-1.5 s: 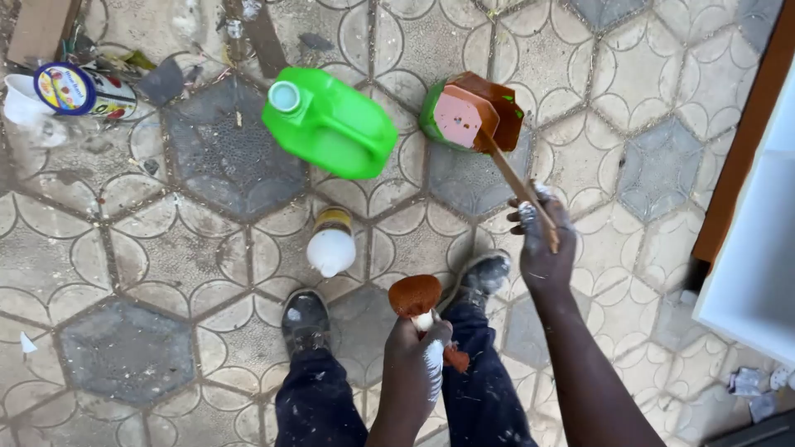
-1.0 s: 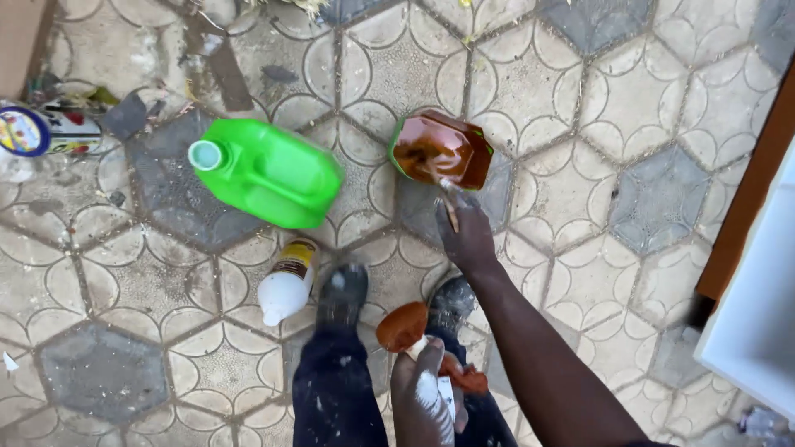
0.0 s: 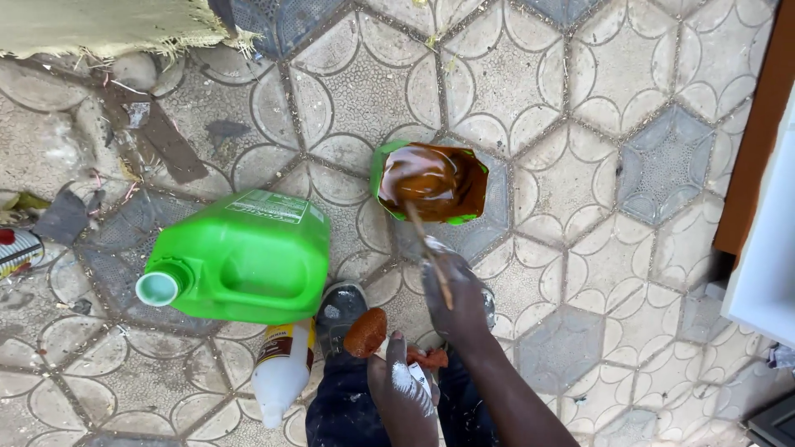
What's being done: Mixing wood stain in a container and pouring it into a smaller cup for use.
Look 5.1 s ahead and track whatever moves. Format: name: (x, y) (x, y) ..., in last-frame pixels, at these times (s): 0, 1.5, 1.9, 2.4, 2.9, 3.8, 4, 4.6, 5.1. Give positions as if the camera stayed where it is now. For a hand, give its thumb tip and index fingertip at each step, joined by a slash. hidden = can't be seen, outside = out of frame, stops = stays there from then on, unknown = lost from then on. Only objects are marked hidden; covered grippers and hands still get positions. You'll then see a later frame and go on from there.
wooden stirring stick: (427, 251) (470, 213) (473, 236) (489, 218) (457, 216) (490, 220) (463, 221) (474, 216) (448, 231)
brown-stained tied cloth pad: (378, 343) (394, 331) (394, 326) (399, 325) (407, 319) (414, 309) (416, 312) (403, 312) (403, 315)
left hand: (395, 337)/(406, 352) (406, 328)/(424, 345) (405, 324)/(423, 342) (412, 323)/(425, 355) (412, 331)/(427, 341) (423, 318)/(435, 343) (420, 323)/(436, 351) (412, 317)/(425, 342) (408, 323)/(424, 340)
right hand: (427, 271)/(421, 255) (471, 217)/(460, 182) (494, 244)/(477, 237) (500, 231)/(495, 214) (468, 224)/(456, 212) (498, 231)/(496, 215) (470, 235)/(464, 226) (475, 232)/(468, 222) (463, 243)/(449, 232)

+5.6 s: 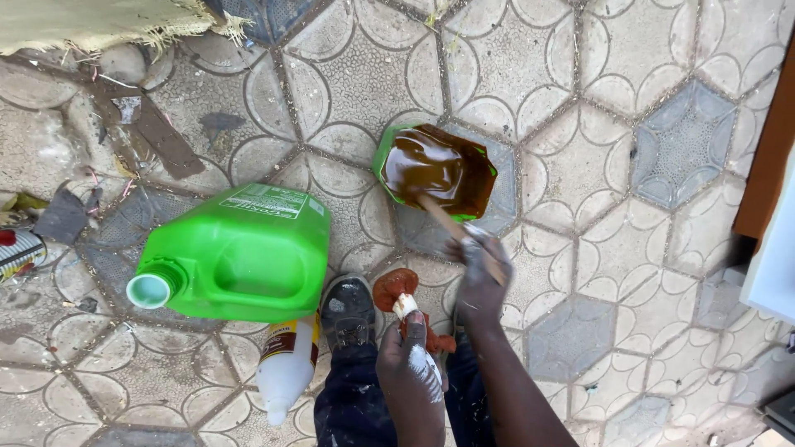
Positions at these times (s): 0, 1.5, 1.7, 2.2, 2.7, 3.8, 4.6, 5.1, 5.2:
wooden stirring stick: (460, 236) (361, 236) stops
brown-stained tied cloth pad: (402, 303) outside outside outside outside outside outside outside outside
small printed can: (20, 252) (20, 252) (20, 252) outside outside outside outside outside outside
left hand: (411, 317)/(429, 326) outside outside outside outside outside outside outside outside
right hand: (469, 242)/(462, 225) (77, 445)/(95, 422) outside outside outside outside outside outside outside

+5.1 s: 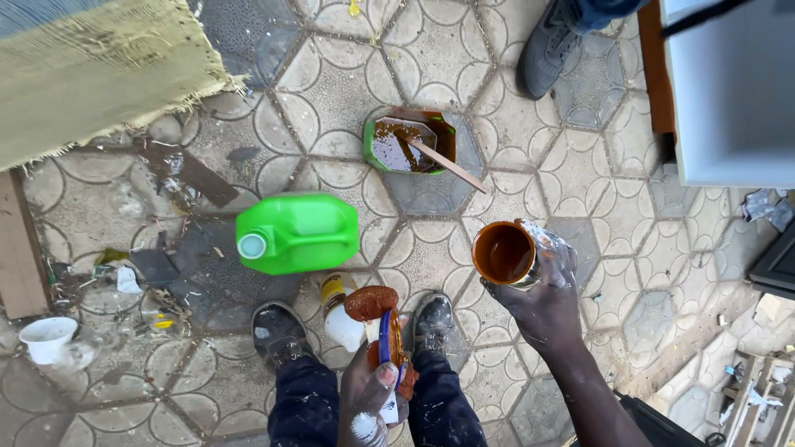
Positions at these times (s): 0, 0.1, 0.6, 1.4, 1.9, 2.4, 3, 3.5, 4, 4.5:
brown-stained tied cloth pad: (371, 313) (364, 308) (341, 317) (323, 295) (242, 309) (222, 262) (212, 281) (256, 203) (249, 206) (240, 202)
small printed can: (506, 253) (499, 253) (486, 248) (396, 200) stops
round blue-rimmed can lid: (389, 340) (380, 335) (357, 350) (343, 319) (277, 325) (251, 269) (185, 315) stops
green plastic jerrycan: (298, 233) (298, 233) (298, 233) (298, 233) (298, 233) (298, 233) (298, 233) (308, 213) stops
small white jerrycan cap: (251, 246) (251, 246) (251, 246) (251, 246) (251, 246) (251, 246) (251, 246) (263, 225) (265, 226) (264, 233)
left hand: (390, 365)/(401, 325) (382, 363)/(394, 326) (342, 366)/(373, 335) (318, 326)/(355, 305) (243, 338)/(281, 301) (227, 273)/(251, 272) (232, 277)/(229, 292) (265, 234)/(258, 230) (270, 234)/(255, 232) (263, 234)/(246, 227)
right hand: (484, 286)/(517, 230) (481, 285)/(491, 252) (460, 276)/(497, 230) (398, 248)/(403, 224) (272, 248)/(265, 220) (271, 274)/(274, 257) (307, 238)/(313, 220) (291, 240)/(313, 206) (298, 238)/(310, 201) (305, 238)/(306, 201)

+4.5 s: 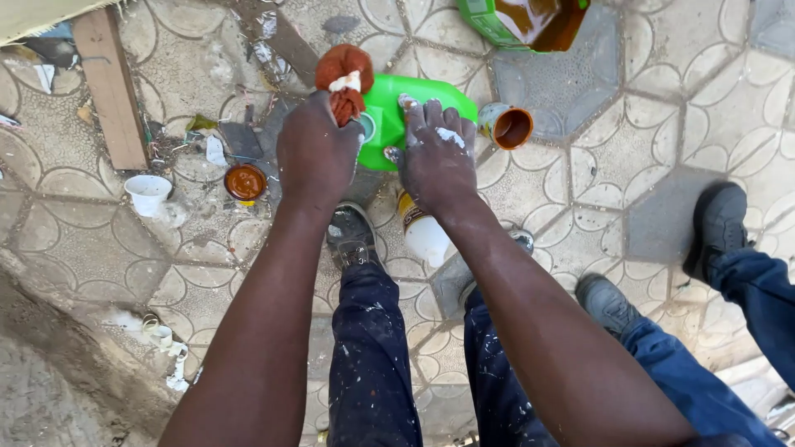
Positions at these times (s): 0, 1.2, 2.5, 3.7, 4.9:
brown-stained tied cloth pad: (344, 79) (400, 252) (495, 234) stops
green plastic jerrycan: (412, 122) (549, 233) (576, 239) (577, 245) (583, 251)
small white jerrycan cap: (363, 127) hidden (542, 255) (537, 250) (537, 249)
left hand: (357, 128)/(339, 114) (439, 283)/(415, 266) (525, 257)/(516, 253) stops
right hand: (398, 151)/(414, 107) (557, 288)/(558, 255) (581, 233)/(579, 222) (571, 221)/(574, 230) (573, 225)/(578, 229)

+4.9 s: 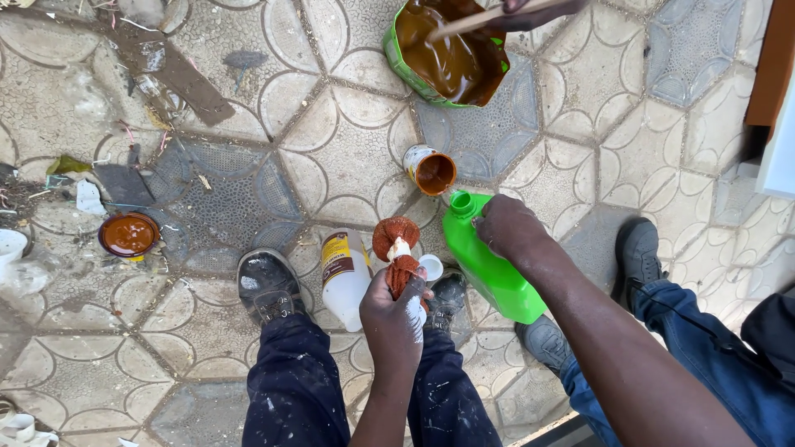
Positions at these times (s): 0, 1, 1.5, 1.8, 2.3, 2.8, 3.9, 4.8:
wooden stirring stick: (494, 15) (494, 15) (494, 15) (494, 15) (494, 15) (494, 15) (489, 14) (539, 64)
brown-stained tied cloth pad: (399, 248) (365, 221) (237, 198) (225, 176) (189, 176) (399, 230) (407, 242) (413, 253)
green plastic jerrycan: (493, 255) (451, 254) (337, 191) (328, 168) (298, 168) (299, 151) stops
small white jerrycan cap: (430, 267) (395, 242) (276, 220) (261, 193) (227, 176) (224, 141) stops
left hand: (420, 274)/(418, 271) (385, 251)/(382, 238) (280, 224)/(270, 222) (268, 200)/(264, 199) (238, 187)/(234, 197) (398, 270)/(408, 283) (419, 270)/(415, 297) (423, 278)/(413, 307)
right hand: (481, 228)/(487, 232) (449, 256)/(454, 237) (330, 224)/(333, 213) (290, 195)/(334, 204) (252, 170)/(295, 206) (469, 147)/(468, 148) (527, 43)/(565, 50) (542, 110)/(537, 99)

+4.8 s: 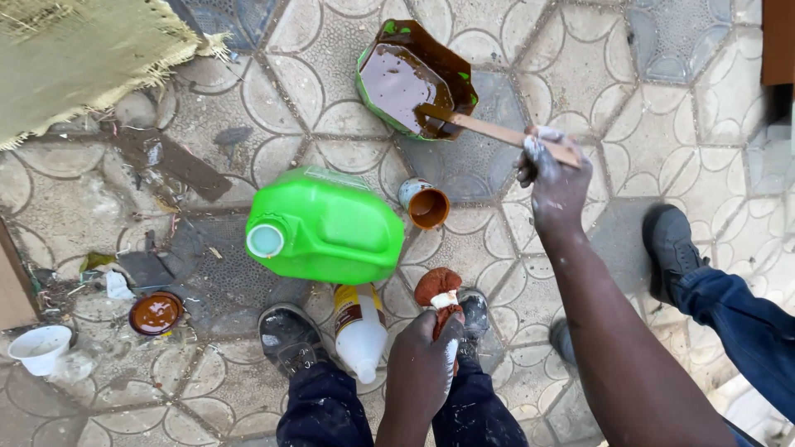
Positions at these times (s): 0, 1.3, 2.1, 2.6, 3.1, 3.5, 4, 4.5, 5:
wooden stirring stick: (499, 133) (562, 216) (471, 226) (476, 224) (492, 225) (491, 221) (502, 217) (511, 222) (509, 225)
brown-stained tied cloth pad: (442, 297) (439, 307) (427, 308) (423, 308) (426, 308) (427, 308) stops
small printed can: (425, 204) (425, 204) (429, 204) (438, 203) (450, 199) (459, 197) (461, 196) (462, 197) (468, 198)
left hand: (456, 318)/(453, 347) (452, 328)/(451, 357) stops
right hand: (532, 141)/(526, 131) (599, 242)/(590, 223) (471, 236)/(471, 236) (474, 235)/(478, 229) (488, 233)/(490, 223) (488, 227)/(487, 224) (497, 224)/(495, 220) (508, 229)/(513, 221) (507, 229)/(507, 224)

